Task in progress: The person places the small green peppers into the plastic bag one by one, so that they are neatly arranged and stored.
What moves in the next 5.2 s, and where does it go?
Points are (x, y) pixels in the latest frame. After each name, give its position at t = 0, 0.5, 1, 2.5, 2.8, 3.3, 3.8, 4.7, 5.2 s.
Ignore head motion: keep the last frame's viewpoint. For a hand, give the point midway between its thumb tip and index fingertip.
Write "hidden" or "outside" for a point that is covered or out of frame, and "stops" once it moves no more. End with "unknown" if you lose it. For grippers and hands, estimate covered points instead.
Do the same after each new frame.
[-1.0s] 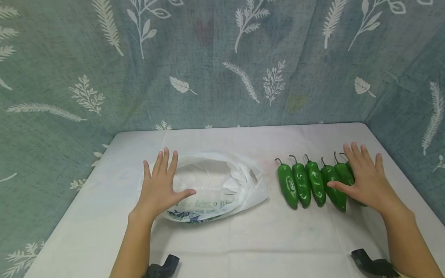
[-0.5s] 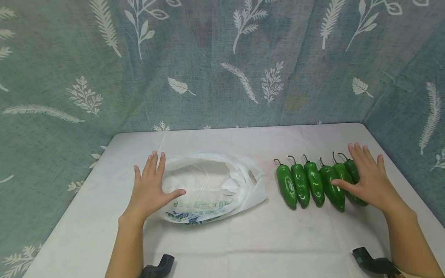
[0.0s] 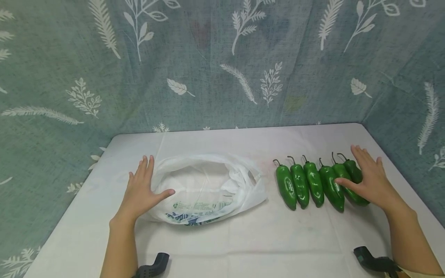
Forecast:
small green pepper: (357, 175) (357, 175) (357, 175) (360, 170) (359, 170) (353, 169) (341, 169) (316, 168) (296, 168)
left hand: (155, 173) (150, 176) (146, 178) unknown
right hand: (335, 162) (344, 161) (348, 163) (350, 169) (351, 168) (347, 167) (336, 169) (309, 167) (287, 168)

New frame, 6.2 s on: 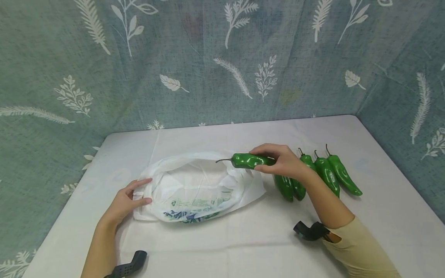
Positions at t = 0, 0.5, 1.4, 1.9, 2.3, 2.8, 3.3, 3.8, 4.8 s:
small green pepper: (253, 161) (231, 163) (197, 167) (199, 165) stops
right hand: (245, 162) (223, 163) (188, 168) (189, 164) (190, 164) (193, 166) (202, 163) (217, 158) (272, 142)

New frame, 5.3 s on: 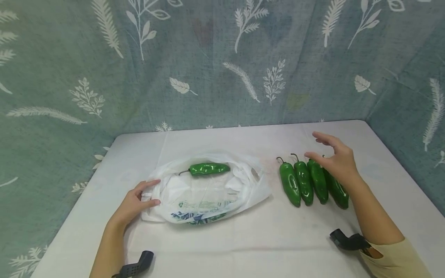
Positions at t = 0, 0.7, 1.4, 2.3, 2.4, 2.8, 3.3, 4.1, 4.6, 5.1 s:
small green pepper: (352, 181) (352, 181) (352, 181) (352, 181) (352, 181) (352, 181) (355, 178) (358, 172) (353, 168) (346, 167)
right hand: (302, 145) (336, 147) (359, 148) (347, 160) (346, 162) (341, 168) (339, 171) (343, 167) (339, 163) (333, 162)

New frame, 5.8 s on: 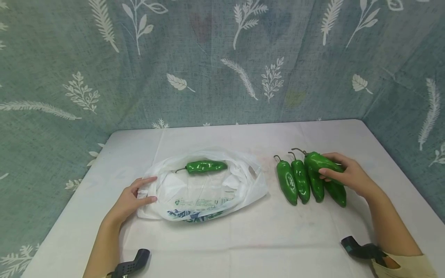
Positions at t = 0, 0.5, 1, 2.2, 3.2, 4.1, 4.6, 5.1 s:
small green pepper: (325, 164) (309, 164) (291, 164) (260, 166) (229, 169) (207, 175) stops
right hand: (311, 164) (296, 164) (278, 162) (247, 163) (216, 171) (193, 177) stops

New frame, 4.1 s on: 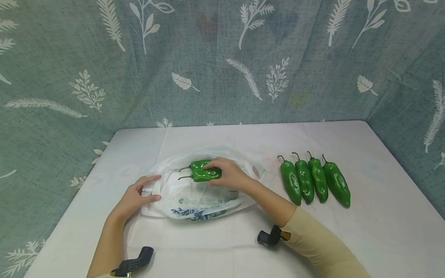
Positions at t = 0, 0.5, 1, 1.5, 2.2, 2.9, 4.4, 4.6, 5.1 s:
right hand: (197, 176) (196, 176) (195, 175) (194, 175) (201, 172) (213, 168) (258, 161) (265, 161) (283, 163)

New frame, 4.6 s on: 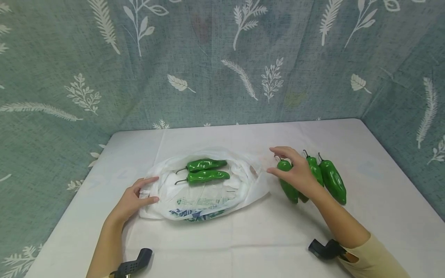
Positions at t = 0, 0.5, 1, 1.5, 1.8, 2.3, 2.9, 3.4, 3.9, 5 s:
small green pepper: (333, 181) (333, 181) (333, 181) (333, 181) (332, 181) (334, 180) (335, 174) (337, 173) (338, 171) (323, 171)
right hand: (261, 161) (279, 162) (300, 163) (315, 168) (317, 170) (319, 171) (322, 172) (324, 171) (326, 168) (311, 168)

